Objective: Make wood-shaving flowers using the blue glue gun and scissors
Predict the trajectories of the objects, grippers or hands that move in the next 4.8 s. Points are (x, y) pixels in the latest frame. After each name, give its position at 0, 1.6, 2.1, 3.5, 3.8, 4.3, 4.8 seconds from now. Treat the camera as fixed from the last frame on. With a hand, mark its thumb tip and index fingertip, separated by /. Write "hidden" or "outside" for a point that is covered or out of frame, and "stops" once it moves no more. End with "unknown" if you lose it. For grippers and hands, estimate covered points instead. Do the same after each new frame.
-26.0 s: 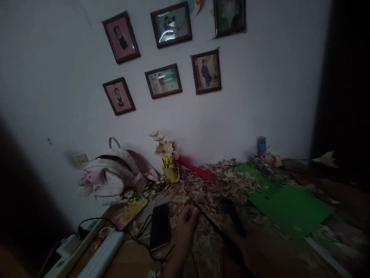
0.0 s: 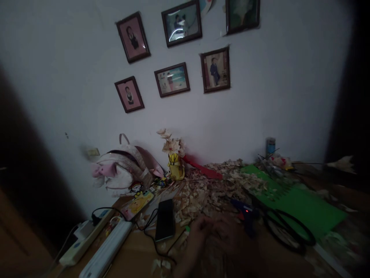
wood-shaving flower on a thin stem: (209, 219) (205, 208) (218, 214) stops
left hand: (215, 226)/(214, 225) (215, 234)/(217, 232) (220, 242)/(223, 239) (221, 249)/(226, 246) (220, 247)/(225, 244) (220, 249)/(225, 246) (221, 250)/(226, 249)
right hand: (213, 235)/(213, 234) (224, 211)/(224, 211) (227, 210)/(225, 209) (226, 211)/(225, 212) (226, 210)/(224, 212) (227, 212)/(226, 216) (227, 211)/(227, 217)

